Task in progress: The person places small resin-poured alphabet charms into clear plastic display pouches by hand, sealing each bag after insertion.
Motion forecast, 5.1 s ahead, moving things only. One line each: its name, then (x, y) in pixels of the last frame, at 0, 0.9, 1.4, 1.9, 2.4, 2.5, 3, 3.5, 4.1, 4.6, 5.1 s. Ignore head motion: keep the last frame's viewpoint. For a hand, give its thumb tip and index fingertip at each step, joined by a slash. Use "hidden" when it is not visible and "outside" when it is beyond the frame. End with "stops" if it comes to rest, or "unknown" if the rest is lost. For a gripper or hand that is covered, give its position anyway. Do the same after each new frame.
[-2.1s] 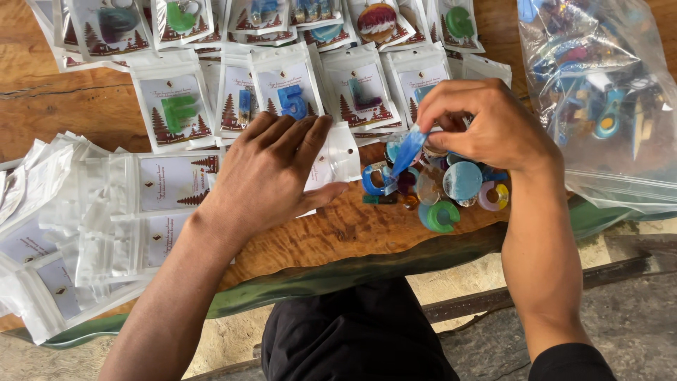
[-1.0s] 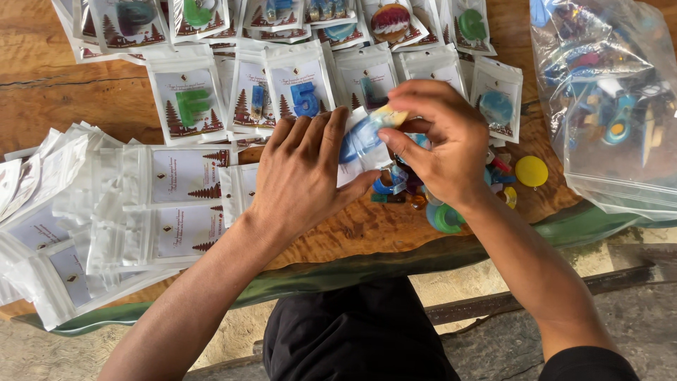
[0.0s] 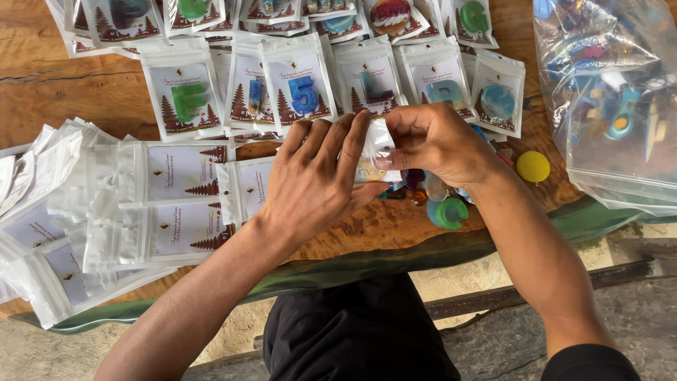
blue and gold surfboard charm: (365, 169) (349, 205) (337, 205) (341, 206) (350, 206) (353, 210) (354, 216) (345, 211) (342, 195) (346, 196) (348, 197)
clear printed display pouch: (363, 157) (353, 194) (349, 202) (353, 203) (364, 201) (367, 205) (366, 211) (360, 206) (360, 185) stops
left hand: (392, 178)/(361, 114) (353, 158)/(367, 152) (357, 162)/(368, 162) (359, 160)/(369, 166) (362, 158)/(369, 165) (366, 162)/(373, 167) (369, 165)/(376, 170) (370, 165)/(373, 168) (353, 147)/(354, 150) (361, 156)/(363, 156) (356, 156)/(354, 157)
right hand: (381, 170)/(371, 143) (390, 185)/(373, 174) (385, 171)/(379, 167) (376, 166)/(378, 158) (384, 167)/(383, 161) (388, 173)/(380, 164) (406, 186)/(385, 165) (389, 174)/(392, 159) (391, 138)/(393, 158) (372, 161)/(374, 161) (375, 164)/(387, 171)

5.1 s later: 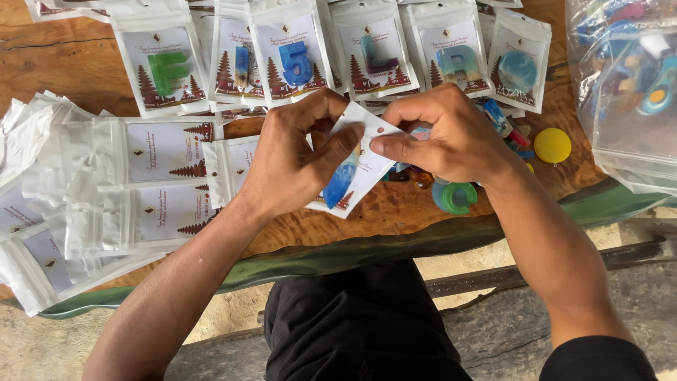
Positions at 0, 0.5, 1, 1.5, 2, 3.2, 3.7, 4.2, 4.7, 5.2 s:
blue and gold surfboard charm: (342, 180) (349, 179) (321, 151) (94, 56) (146, 67) (152, 63) stops
clear printed display pouch: (353, 161) (359, 165) (332, 135) (99, 48) (149, 57) (143, 54) stops
clear printed display pouch: (232, 168) (232, 168) (232, 168) (232, 168) (232, 168) (309, 170) (360, 146) (358, 40) (347, 115) (346, 137)
left hand: (354, 130)/(353, 131) (355, 139)/(351, 145) (332, 104)/(320, 122) outside/(6, 21) (118, 23)/(88, 37) (248, 56)/(253, 51) (327, 123)/(331, 83) (304, 86)/(305, 79) (389, 196)/(361, 70) (382, 178)/(358, 87)
right hand: (376, 140)/(390, 148) (370, 144)/(398, 151) (371, 147)/(373, 140) (368, 130)/(364, 125) (361, 138)/(359, 134) (366, 135)/(358, 134) (410, 89)/(418, 81) (391, 119)/(381, 121) (382, 134)/(417, 147) (389, 140)/(417, 156)

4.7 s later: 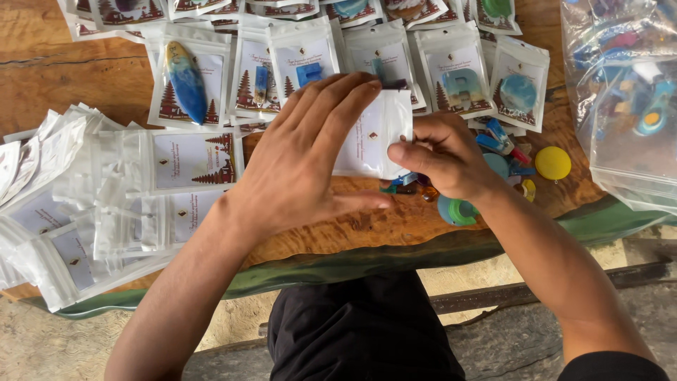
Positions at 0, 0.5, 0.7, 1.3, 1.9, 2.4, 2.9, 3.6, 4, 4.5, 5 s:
clear printed display pouch: (362, 132) (360, 152) (360, 151) (342, 148) (350, 151) (362, 152) (361, 141) (363, 142) (363, 141) (363, 142) (378, 163)
purple letter Y charm: hidden hidden hidden (419, 166) (422, 140) (399, 144) (390, 137) (390, 136) (391, 143) (359, 149) (378, 177)
left hand: (397, 207)/(375, 92) (391, 191)/(371, 107) (390, 189)/(372, 109) (369, 180)/(347, 109) (376, 185)/(351, 113) (390, 186)/(358, 112) (387, 174)/(355, 100) (390, 173)/(364, 97) (386, 175)/(364, 95) (387, 176)/(362, 99) (399, 200)/(385, 124)
right hand: (392, 150)/(424, 163) (398, 156)/(424, 171) (385, 154)/(419, 167) (415, 187)/(400, 163) (413, 154)/(412, 138) (400, 123)/(415, 124) (407, 145)/(404, 123) (398, 139)/(410, 124) (399, 139)/(405, 132) (389, 145)/(395, 116) (387, 186)/(364, 153)

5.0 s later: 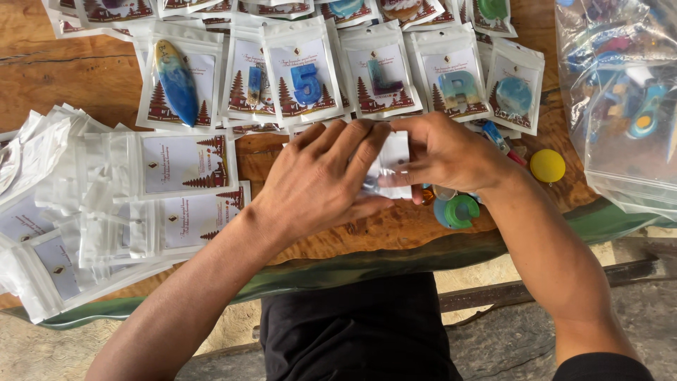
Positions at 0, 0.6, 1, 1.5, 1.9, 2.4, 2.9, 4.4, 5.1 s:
clear printed display pouch: (376, 166) (376, 150) (380, 130) (383, 135) (385, 134) (378, 118) (383, 147) (358, 174) (512, 40)
purple letter Y charm: (374, 180) (367, 159) (366, 144) (367, 140) (366, 138) (359, 118) (370, 164) (352, 192) (507, 39)
left hand: (396, 203)/(382, 127) (378, 150)/(346, 86) (350, 165)/(345, 122) (350, 151)/(350, 118) (354, 145)/(359, 120) (343, 120)/(340, 114) (353, 136)/(354, 139) (352, 133)/(344, 146) (321, 96)/(329, 95)
right hand: (384, 189)/(361, 155) (392, 170)/(382, 156) (412, 154)/(396, 144) (400, 168)/(388, 153) (391, 165)/(396, 156) (408, 123)/(404, 130) (414, 122)/(418, 133) (377, 149)/(388, 161) unknown

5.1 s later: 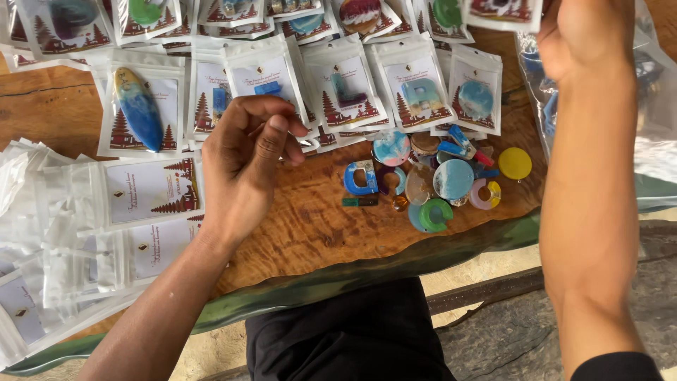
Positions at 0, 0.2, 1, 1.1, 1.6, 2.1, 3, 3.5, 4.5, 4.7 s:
clear printed display pouch: (463, 50) (503, 10) (481, 23) stops
purple letter Y charm: (460, 50) (500, 4) (480, 29) stops
clear printed display pouch: (137, 192) (137, 192) (137, 192) (137, 192) (137, 192) (179, 180) (302, 133) (319, 132) (281, 117) (281, 118)
large clear bag of charms: (640, 111) (647, 106) (626, 101) (620, 93) (562, 106) stops
left hand: (279, 118)/(289, 116) (279, 120)/(293, 120) (275, 122)/(287, 117) (283, 129)/(295, 121) (193, 116)/(206, 100) (41, 78)/(62, 66) (266, 136)/(234, 173) (323, 169)/(299, 186) (326, 167)/(310, 182) (336, 168)/(310, 174)

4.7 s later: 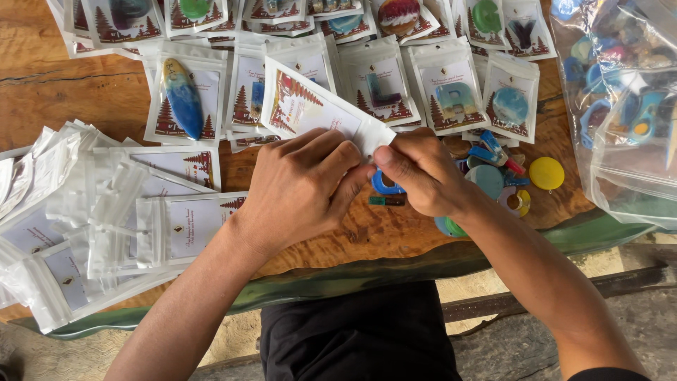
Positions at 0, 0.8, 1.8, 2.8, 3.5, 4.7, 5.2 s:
clear printed display pouch: (325, 111) (330, 122) (359, 162) (345, 157) (348, 156) (350, 146) (350, 157)
blue letter D charm: (385, 184) (385, 184) (385, 184) (384, 188) (394, 179) (369, 140) (368, 157)
left hand: (372, 164)/(346, 168) (355, 167)/(351, 165) (384, 198)/(370, 125) (368, 203)/(350, 114) (366, 201)/(349, 112) (373, 189)/(349, 96) (374, 198)/(357, 109)
right hand: (379, 154)/(400, 176) (365, 157)/(389, 177) (379, 161)/(405, 173) (395, 205)/(383, 174) (396, 186)/(393, 167) (390, 145)/(387, 133) (383, 145)/(375, 135)

